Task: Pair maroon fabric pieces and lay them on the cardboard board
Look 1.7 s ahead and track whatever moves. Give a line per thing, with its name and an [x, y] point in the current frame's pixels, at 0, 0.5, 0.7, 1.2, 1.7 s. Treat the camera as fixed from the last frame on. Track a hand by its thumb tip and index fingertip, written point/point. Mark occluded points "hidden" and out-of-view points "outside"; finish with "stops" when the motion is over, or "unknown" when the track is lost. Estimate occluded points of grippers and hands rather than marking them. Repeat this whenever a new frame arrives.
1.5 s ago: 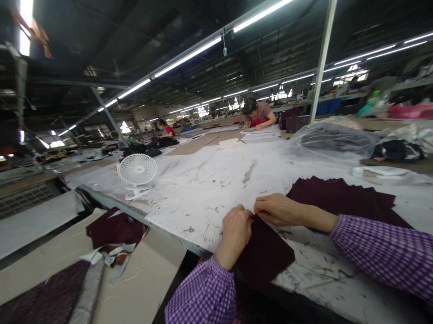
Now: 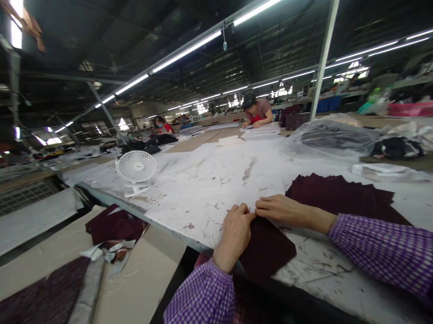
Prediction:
left hand: [249, 217]/[259, 219] [246, 220]/[254, 219] [234, 223]/[241, 228] [234, 227]/[238, 230] [221, 232]/[222, 230]
right hand: [264, 212]/[261, 216] [260, 215]/[251, 217] [263, 217]/[252, 221] [263, 220]/[237, 225] [260, 219]/[233, 227]

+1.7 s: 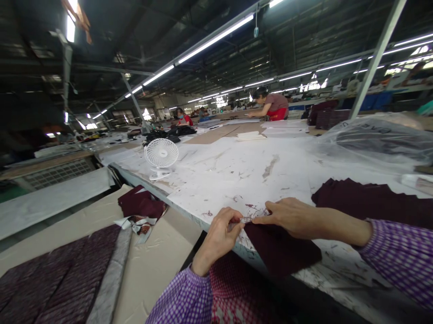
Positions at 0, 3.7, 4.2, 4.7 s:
left hand: [241, 223]/[243, 222] outside outside unknown

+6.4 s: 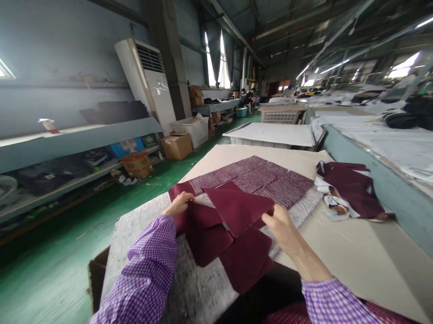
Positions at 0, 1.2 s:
speckled maroon fabric stack: [238, 207] [265, 261]
right hand: [253, 210]/[246, 200] [250, 246]/[250, 243]

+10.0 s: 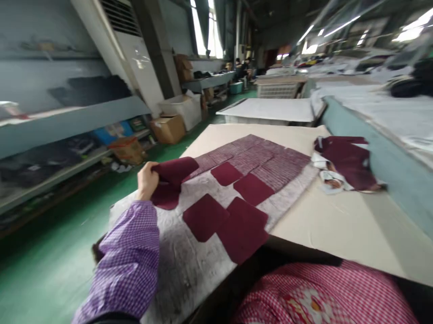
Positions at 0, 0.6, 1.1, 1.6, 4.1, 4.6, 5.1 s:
speckled maroon fabric stack: [176, 170] [160, 166] [169, 130] [355, 63] outside outside outside
linked maroon fabric pieces: [166, 194] [150, 196] [181, 199] [275, 181] outside outside outside
left hand: [157, 166]/[157, 163] [137, 170]/[145, 157] [140, 139]/[133, 128] [236, 120]/[234, 104] outside/[419, 171] outside outside

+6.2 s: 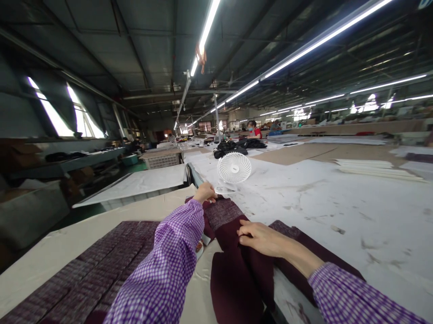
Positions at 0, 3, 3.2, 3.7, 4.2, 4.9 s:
speckled maroon fabric stack: [222, 213] [267, 267] stops

